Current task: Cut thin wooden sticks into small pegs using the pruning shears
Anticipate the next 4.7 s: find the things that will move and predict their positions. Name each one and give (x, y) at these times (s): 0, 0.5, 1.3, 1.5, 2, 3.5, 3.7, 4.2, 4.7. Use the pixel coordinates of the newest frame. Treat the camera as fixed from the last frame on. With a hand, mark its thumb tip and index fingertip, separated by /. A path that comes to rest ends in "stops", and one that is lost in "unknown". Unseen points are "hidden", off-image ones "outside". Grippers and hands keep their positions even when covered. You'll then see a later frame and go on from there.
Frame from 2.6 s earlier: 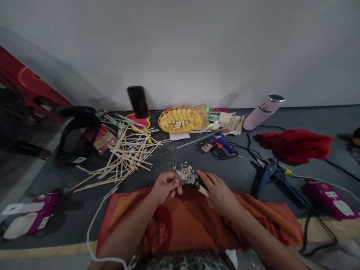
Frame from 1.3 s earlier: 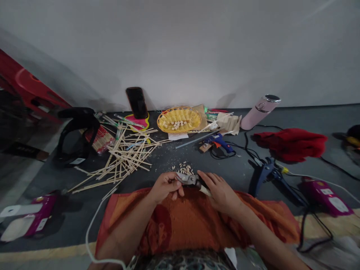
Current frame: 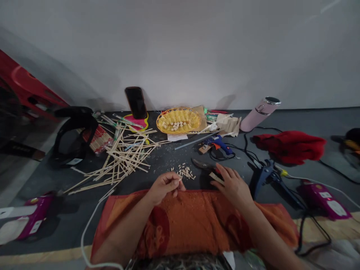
short wooden stick piece: (179, 179) (184, 184) (183, 182) (183, 181) (183, 181) (183, 180) (179, 176) (173, 169) (173, 168)
left hand: (179, 180)/(180, 184) (184, 185)/(183, 191) (181, 181)/(181, 189) (180, 180)/(182, 185) (182, 180)/(182, 187) (183, 181)/(182, 188) (180, 177)/(180, 183) (174, 171)/(175, 174) (172, 169)/(174, 172)
right hand: (214, 181)/(217, 165) (188, 179)/(190, 190) (187, 181)/(189, 193) (189, 180)/(189, 190) (187, 182)/(185, 185) (187, 181)/(184, 182) (190, 177)/(187, 178) (196, 173)/(189, 170) (194, 176)/(186, 177)

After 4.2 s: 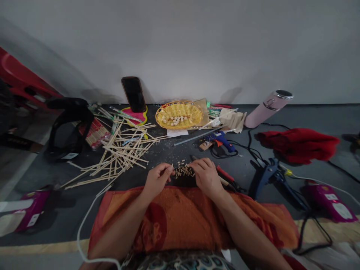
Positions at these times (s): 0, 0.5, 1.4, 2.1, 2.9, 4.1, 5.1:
short wooden stick piece: (172, 166) (171, 165) (175, 169) (181, 178) (182, 180) stops
left hand: (172, 168)/(174, 171) (170, 166)/(173, 169) (174, 169)/(177, 171) (181, 179)/(182, 186) (183, 182)/(182, 191) stops
right hand: (195, 170)/(188, 167) (193, 174)/(184, 174) (192, 173)/(189, 174) (184, 180)/(183, 179) (186, 179)/(184, 182) stops

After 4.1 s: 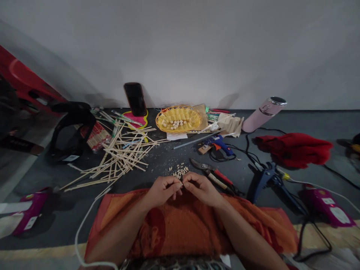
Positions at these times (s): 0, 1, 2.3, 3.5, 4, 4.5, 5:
left hand: (181, 185)/(181, 192) (182, 186)/(181, 194) (179, 184)/(181, 182) stops

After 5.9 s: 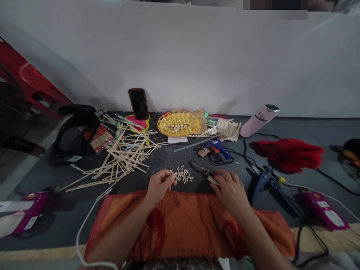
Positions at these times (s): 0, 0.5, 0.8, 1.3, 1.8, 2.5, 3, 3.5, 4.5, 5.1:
pruning shears: (209, 175) (218, 169) (201, 180) (193, 180) (191, 180) (192, 184) stops
left hand: (175, 176)/(175, 178) (173, 174)/(175, 174) (172, 172)/(174, 172) (173, 173)/(173, 176) (175, 175)/(173, 181) (178, 179)/(176, 185) (177, 179)/(178, 183) (177, 182)/(176, 187) stops
right hand: (215, 183)/(215, 180) (212, 182)/(214, 176) (206, 189)/(202, 190) (204, 192)/(195, 183) (199, 189)/(193, 182) (199, 192)/(193, 173) (200, 191)/(193, 174) (200, 193)/(191, 174) stops

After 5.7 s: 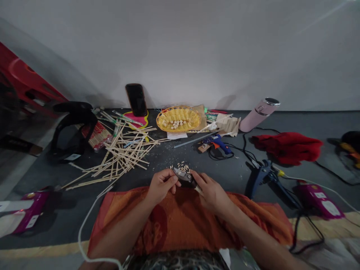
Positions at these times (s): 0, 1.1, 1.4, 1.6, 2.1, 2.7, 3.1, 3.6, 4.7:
pruning shears: (192, 180) (194, 179) (193, 180) (194, 180) (193, 180) (192, 180) (193, 181) (194, 181) (212, 179)
short wooden stick piece: (175, 175) (178, 174) (176, 175) (175, 174) (176, 175) (175, 175) (173, 176) (174, 175) (182, 177)
left hand: (177, 176)/(176, 183) (178, 175)/(177, 178) (177, 176)/(177, 181) (177, 176)/(177, 179) (178, 176)/(179, 179) (177, 176)/(177, 181) (177, 177)/(175, 182) (178, 176)/(176, 181) (178, 181)/(185, 184)
right hand: (201, 190)/(191, 172) (202, 189)/(193, 170) (202, 190)/(193, 170) (201, 188)/(194, 170) (201, 188)/(194, 169) (201, 191)/(192, 172) (200, 189)/(192, 171) (202, 190)/(192, 172) (185, 179)/(185, 189)

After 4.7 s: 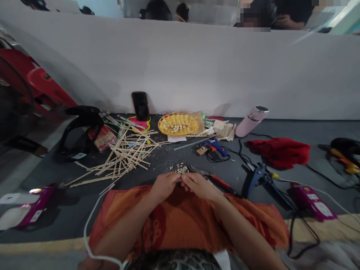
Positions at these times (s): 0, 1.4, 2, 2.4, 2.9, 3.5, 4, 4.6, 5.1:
short wooden stick piece: (181, 175) (170, 166) (178, 173) (180, 175) (179, 178) stops
left hand: (177, 179)/(184, 182) (168, 166)/(171, 166) (177, 173)/(176, 174) (179, 179)/(179, 176) (179, 179)/(179, 179) (178, 178)/(178, 179) (178, 178)/(179, 179) (178, 179)/(179, 180) (179, 180)/(179, 182)
right hand: (183, 176)/(183, 187) (182, 177)/(182, 182) (188, 174)/(183, 169) (184, 176)/(182, 179) (183, 180)/(180, 180) (183, 179)/(180, 182) (184, 178)/(181, 178) (183, 182)/(180, 181) (184, 182)/(181, 185)

